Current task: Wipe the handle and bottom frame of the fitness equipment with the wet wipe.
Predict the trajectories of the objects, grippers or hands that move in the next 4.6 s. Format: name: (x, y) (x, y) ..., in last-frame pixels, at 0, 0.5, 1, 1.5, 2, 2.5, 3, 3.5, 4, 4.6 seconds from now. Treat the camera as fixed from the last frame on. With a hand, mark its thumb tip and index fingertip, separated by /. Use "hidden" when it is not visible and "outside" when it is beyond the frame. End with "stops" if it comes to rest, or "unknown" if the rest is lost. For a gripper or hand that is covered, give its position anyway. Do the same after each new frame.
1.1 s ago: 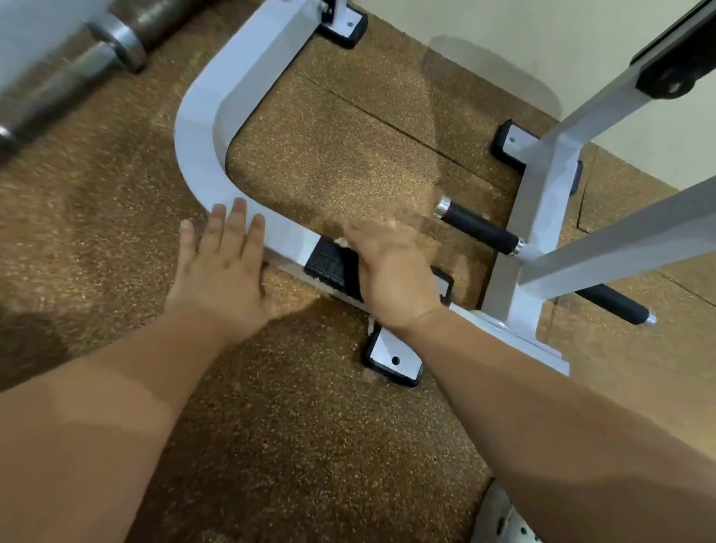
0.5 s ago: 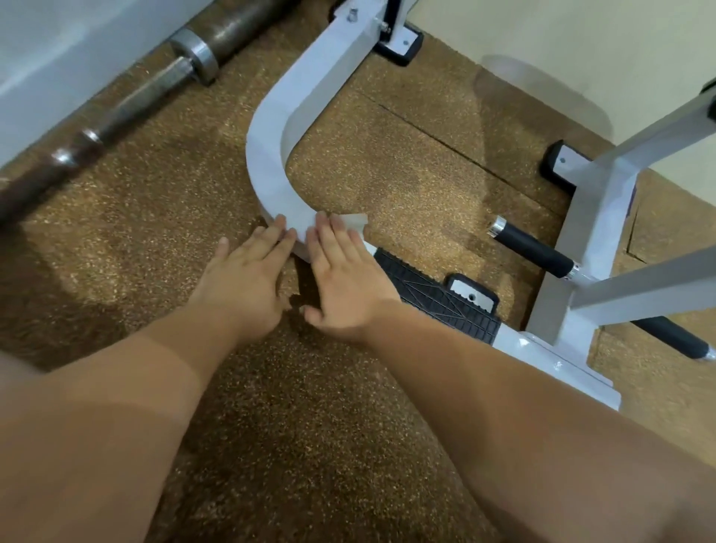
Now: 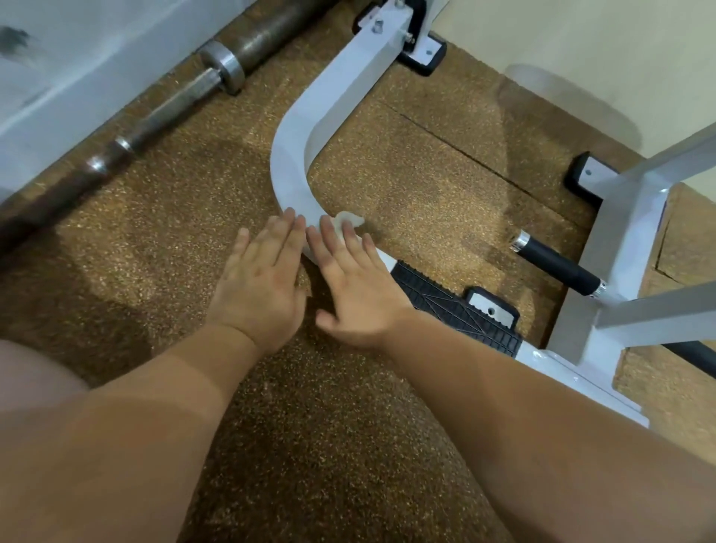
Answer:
white wet wipe: (346, 224) (354, 255) (379, 259) (338, 226) (324, 212) (292, 142) (327, 67) (367, 19) (371, 2) hidden
left hand: (298, 282)/(297, 216) (336, 308)/(340, 265) (356, 320)/(386, 258) (336, 307)/(342, 226) (358, 276)/(329, 205) (345, 185)/(296, 138) (381, 126)/(335, 67) (416, 94)/(381, 24) (407, 74)/(378, 5) (407, 73)/(413, 11)
right hand: (320, 312)/(313, 227) (385, 284)/(410, 245) (381, 303)/(415, 242) (378, 289)/(408, 252) (382, 247)/(401, 247) (355, 203)/(410, 154) (358, 214)/(410, 161) (362, 215)/(412, 161) stops

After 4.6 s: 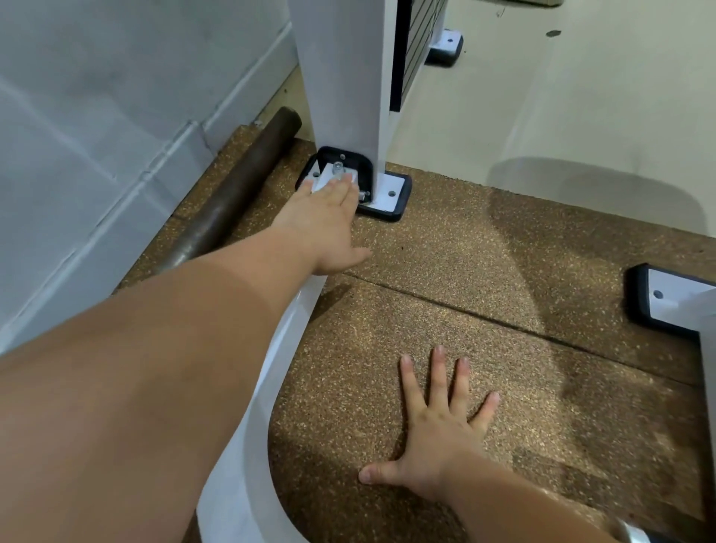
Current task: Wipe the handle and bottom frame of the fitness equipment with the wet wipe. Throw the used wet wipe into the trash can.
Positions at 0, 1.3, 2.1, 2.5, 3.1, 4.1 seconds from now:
white wet wipe: hidden (271, 291) outside outside hidden hidden
left hand: (369, 248)/(356, 176) (321, 364)/(276, 293) outside outside unknown
right hand: (358, 478)/(411, 355) (354, 478)/(408, 353) (329, 533)/(338, 457) outside unknown

